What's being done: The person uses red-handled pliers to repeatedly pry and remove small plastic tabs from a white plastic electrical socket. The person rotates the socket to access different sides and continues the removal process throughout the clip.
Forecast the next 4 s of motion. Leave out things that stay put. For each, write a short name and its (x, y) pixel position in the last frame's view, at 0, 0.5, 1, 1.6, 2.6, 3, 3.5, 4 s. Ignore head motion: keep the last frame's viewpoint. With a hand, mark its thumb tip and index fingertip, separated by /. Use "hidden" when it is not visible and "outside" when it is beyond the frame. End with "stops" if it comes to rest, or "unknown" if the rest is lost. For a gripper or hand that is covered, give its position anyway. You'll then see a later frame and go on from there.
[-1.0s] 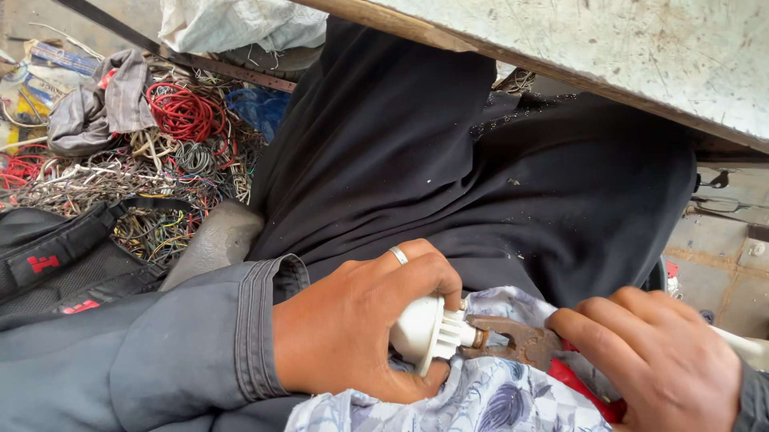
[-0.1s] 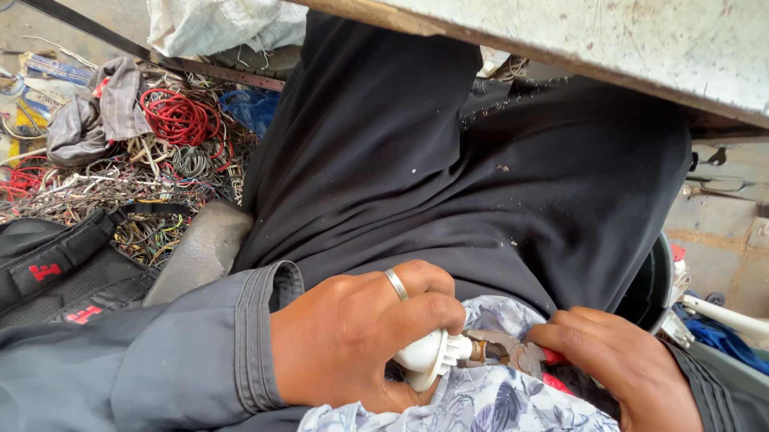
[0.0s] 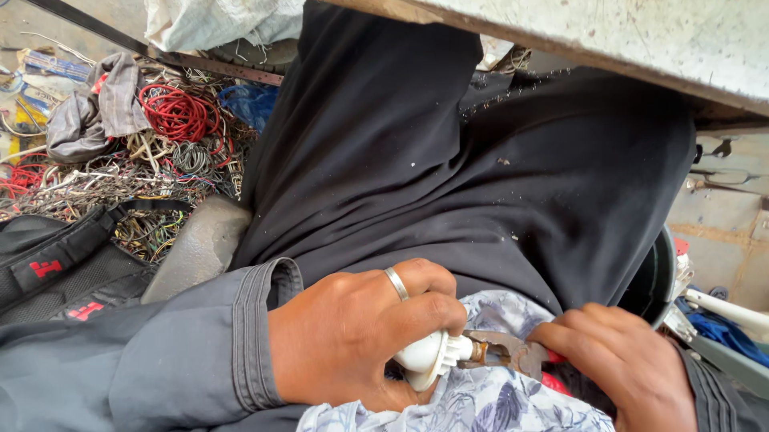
white plastic electrical socket: (430, 354) (437, 361) (442, 359) (495, 235) (550, 154) (554, 152) (557, 159) (593, 159)
red-handled pliers: (531, 360) (533, 364) (530, 364) (578, 283) (612, 255) (601, 246) (605, 246) (651, 269)
left hand: (423, 385)/(451, 326) (427, 392)/(463, 330) (420, 400)/(470, 336) (483, 300)/(530, 186) outside outside unknown
right hand: (561, 408)/(542, 326) (559, 412)/(550, 331) (554, 418)/(541, 335) (614, 342)/(590, 254) (596, 312)/(627, 241) (588, 290)/(608, 232) (587, 292)/(609, 232) (624, 319)/(656, 244)

